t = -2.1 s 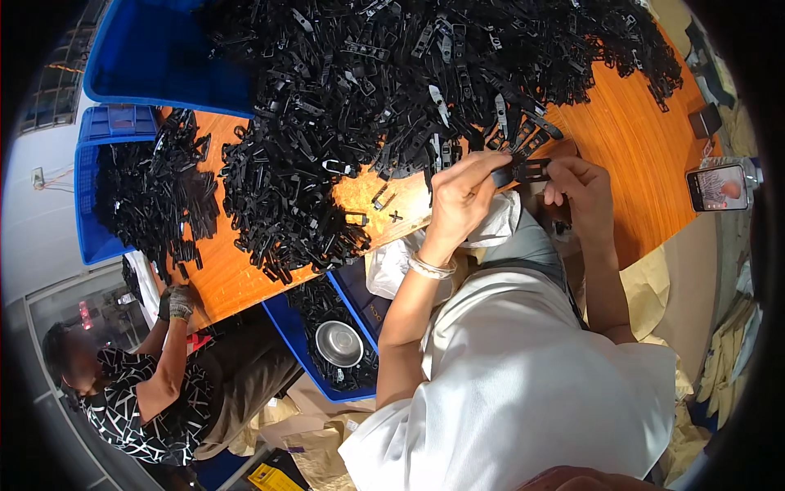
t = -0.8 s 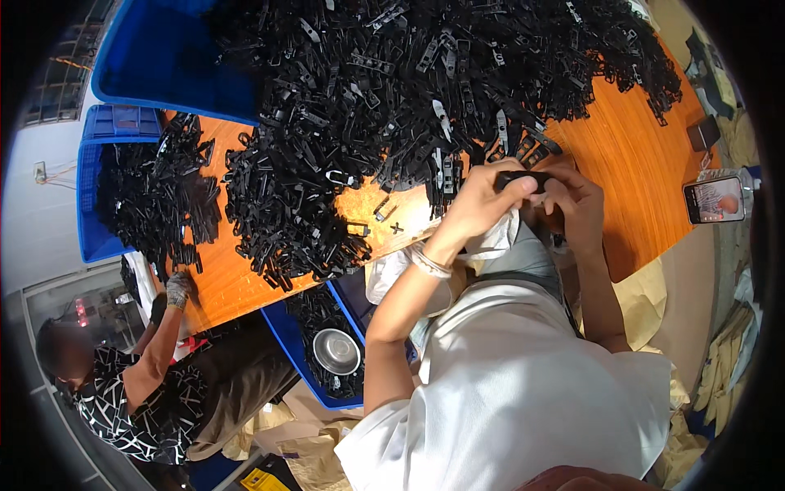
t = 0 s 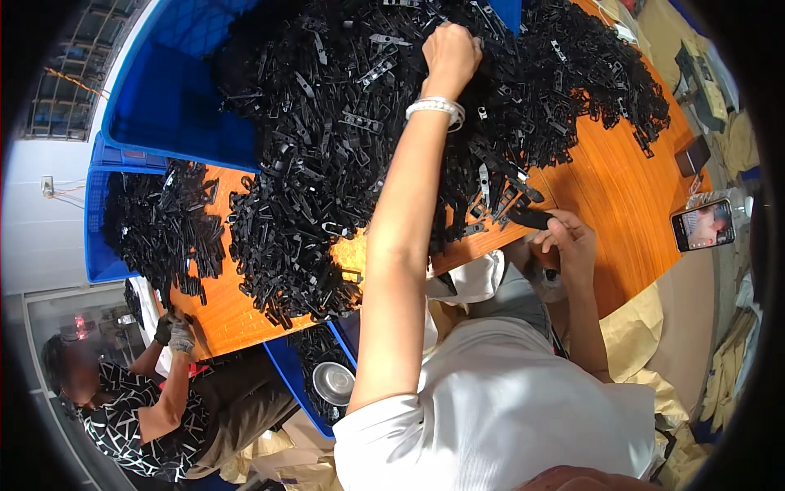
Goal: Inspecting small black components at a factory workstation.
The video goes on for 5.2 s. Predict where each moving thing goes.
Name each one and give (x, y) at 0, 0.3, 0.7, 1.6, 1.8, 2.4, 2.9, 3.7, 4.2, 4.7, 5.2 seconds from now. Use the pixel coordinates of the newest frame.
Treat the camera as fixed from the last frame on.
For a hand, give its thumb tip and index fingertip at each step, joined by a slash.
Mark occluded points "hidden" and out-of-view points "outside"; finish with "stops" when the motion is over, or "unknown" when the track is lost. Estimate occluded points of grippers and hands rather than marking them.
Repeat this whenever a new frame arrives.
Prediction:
black plastic clip assembly: (531, 218) (520, 226) (530, 207) (477, 252) (469, 255) (459, 283) hidden hidden hidden hidden hidden
black plastic strip: hidden hidden (479, 133) (471, 239) (468, 246) hidden hidden hidden hidden hidden hidden
left hand: (479, 41)/(465, 39) (485, 42)/(467, 42) (459, 139)/(459, 121) (466, 268)/(463, 235) (465, 272)/(463, 240) (356, 269)/(355, 260) (400, 280)/(388, 256) (438, 305)/(433, 294) (435, 307)/(428, 298) (389, 271)/(389, 264) (343, 237)/(338, 230)
right hand: (553, 219)/(544, 214) (541, 224)/(533, 219) (549, 207)/(541, 196) (500, 252)/(498, 221) (495, 253)/(493, 230) (474, 285)/(465, 276) (425, 284)/(413, 290) (568, 293)/(561, 295) (586, 285)/(582, 284) (491, 276)/(487, 272) (468, 266)/(464, 262)

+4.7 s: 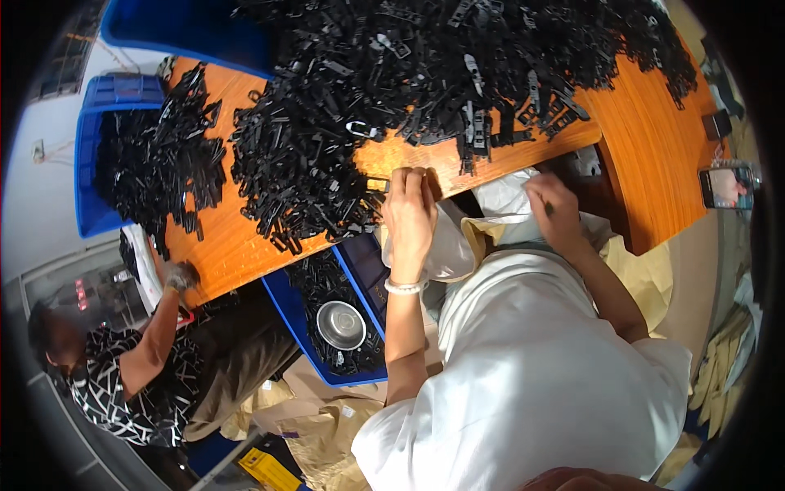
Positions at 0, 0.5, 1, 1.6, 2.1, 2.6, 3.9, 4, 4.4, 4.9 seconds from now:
black plastic clip frame: hidden hidden hidden (412, 155) (522, 148) (541, 162) (607, 123) (599, 119) (582, 127) (559, 129)
small black buckle insert: hidden hidden hidden (580, 94) (594, 97) (548, 156) hidden hidden hidden hidden
black plastic lever piece: hidden hidden hidden hidden hidden hidden (568, 106) (570, 107) (562, 120) hidden
left hand: (423, 180)/(424, 171) (369, 144)/(363, 135) (403, 153)/(395, 151) (425, 151)/(415, 152) (505, 131)/(526, 130) (523, 138)/(547, 155) (565, 94)/(562, 93) (564, 105)/(562, 104) (564, 133)/(566, 124) (565, 126)/(568, 136)
right hand: (532, 195)/(529, 190) (511, 179)/(507, 176) (527, 164)/(525, 163) (583, 91)/(584, 87) (605, 105)/(601, 98) (559, 140)/(550, 139) (624, 134)/(616, 132) (620, 128)/(609, 127) (604, 126)/(593, 130) (584, 139)/(581, 143)

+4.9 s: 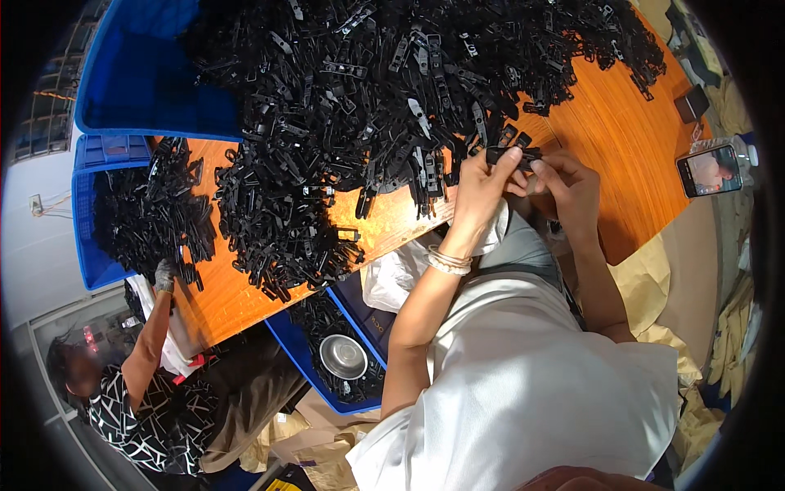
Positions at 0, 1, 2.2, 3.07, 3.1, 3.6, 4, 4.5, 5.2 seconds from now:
black plastic clip frame: (514, 157) (523, 158) (482, 178) hidden hidden hidden hidden hidden hidden
black plastic clip frame: hidden hidden hidden hidden hidden (447, 192) (472, 188) (496, 199) (551, 157)
small black buckle insert: hidden hidden hidden hidden hidden (542, 106) (552, 123) (503, 193) hidden
left hand: (519, 154)/(524, 162) (422, 33)/(421, 31) (483, 193)/(478, 160) (366, 206)/(358, 206) (365, 206)/(357, 206) (432, 190)/(436, 185) (457, 186)/(467, 174) (479, 188)/(507, 180) (437, 124)/(435, 126)
right hand: (541, 163)/(538, 167) (544, 157)/(534, 151) (507, 177)/(497, 156) (483, 220)/(477, 212) (490, 212)/(485, 205) (547, 109)/(548, 98) (555, 124)/(559, 116) (522, 195)/(508, 196) (565, 168)/(561, 159)

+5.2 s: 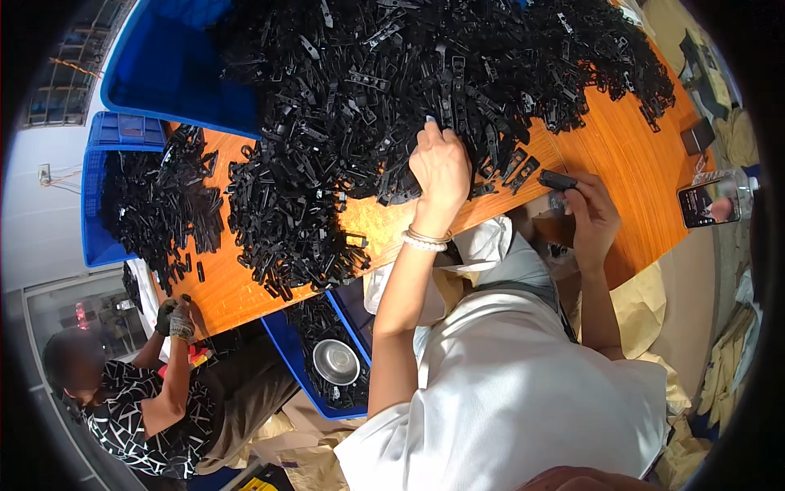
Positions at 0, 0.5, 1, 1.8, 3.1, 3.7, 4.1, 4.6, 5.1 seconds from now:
black plastic clip frame: (557, 180) (529, 173) (511, 179) (487, 193) (485, 212) (520, 177) (512, 177) (499, 197) (481, 214)
black plastic lever piece: hidden (469, 135) (482, 178) hidden hidden hidden hidden hidden hidden
black plastic strip: hidden hidden hidden hidden hidden (442, 43) (494, 164) (477, 179) (475, 207)
left hand: (451, 141)/(450, 143) (450, 151)/(452, 148) (470, 166)/(480, 191) (501, 195)/(499, 197) (446, 14)/(439, 10) (438, 49)/(437, 34) (484, 170)/(490, 158) (490, 204)/(484, 178) (483, 229)/(481, 198)
right hand: (569, 192)/(566, 183) (544, 180)/(541, 171) (528, 177)/(526, 171) (512, 197)/(511, 186) (506, 210)/(500, 201) (540, 180)/(530, 170) (537, 173)/(527, 159) (513, 206)/(509, 187) (510, 214)/(499, 189)

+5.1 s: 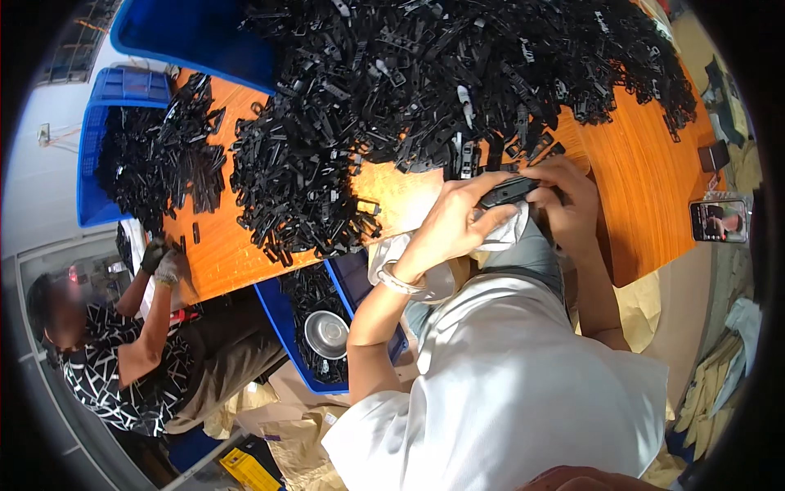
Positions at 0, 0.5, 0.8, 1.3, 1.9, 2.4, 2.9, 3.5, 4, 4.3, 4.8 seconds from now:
black plastic clip frame: (508, 193) (477, 221) hidden hidden hidden hidden hidden hidden hidden hidden hidden
black plastic clip frame: hidden hidden hidden (394, 147) (470, 161) (539, 205) (571, 199) (583, 187) (573, 190) (562, 182) (572, 173)
small black buckle insert: hidden hidden hidden (607, 120) (609, 157) (550, 201) hidden hidden hidden hidden hidden
left hand: (510, 208)/(509, 176) (364, 177)/(364, 164) (354, 167)/(354, 165) (399, 151)/(390, 152) (468, 170)/(464, 142) (527, 183)/(547, 181) (549, 186)/(552, 179) (560, 184)/(558, 178) (559, 194)/(563, 189) (570, 192)/(564, 193) (581, 184)/(578, 191)
right hand: (537, 197)/(529, 170) (499, 222)/(491, 213) (537, 194)/(535, 187) (605, 126)/(611, 109) (619, 162)/(621, 165) (572, 197)/(568, 197) (580, 217)/(583, 207) (607, 190)/(600, 188) (600, 192)/(592, 190) (587, 195)/(583, 198) (592, 187)/(586, 176)

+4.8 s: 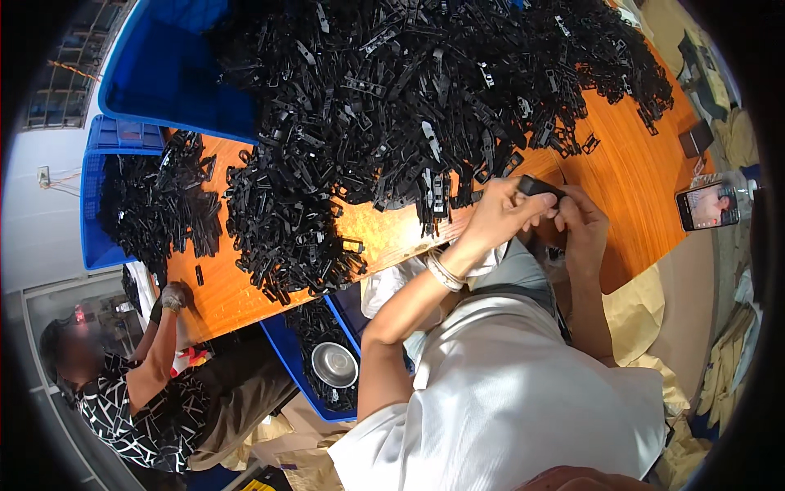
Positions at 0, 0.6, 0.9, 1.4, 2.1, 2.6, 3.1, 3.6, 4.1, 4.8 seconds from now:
black plastic clip frame: (541, 190) (556, 201) (554, 199) (535, 179) (494, 211) (460, 251) hidden hidden hidden hidden
black plastic strip: hidden hidden hidden (535, 157) (491, 203) hidden hidden hidden hidden hidden
black plastic clip frame: hidden hidden hidden hidden hidden hidden hidden (460, 206) (481, 215) (551, 189)
left hand: (549, 201)/(547, 208) (446, 4)/(445, 5) (458, 8)/(444, 9) (519, 159)/(527, 150) (489, 229)/(484, 195) (372, 217)/(366, 205) (362, 207)/(354, 199) (464, 214)/(458, 189) (494, 224)/(501, 207) (511, 179)/(509, 174)
right hand: (564, 200)/(557, 190) (578, 200)/(569, 197) (574, 199)/(566, 196) (558, 184)/(556, 174) (521, 215)/(513, 187) (478, 250)/(470, 239) (574, 172)/(574, 167) (554, 166)/(555, 159) (507, 232)/(500, 224) (565, 196)/(560, 195)

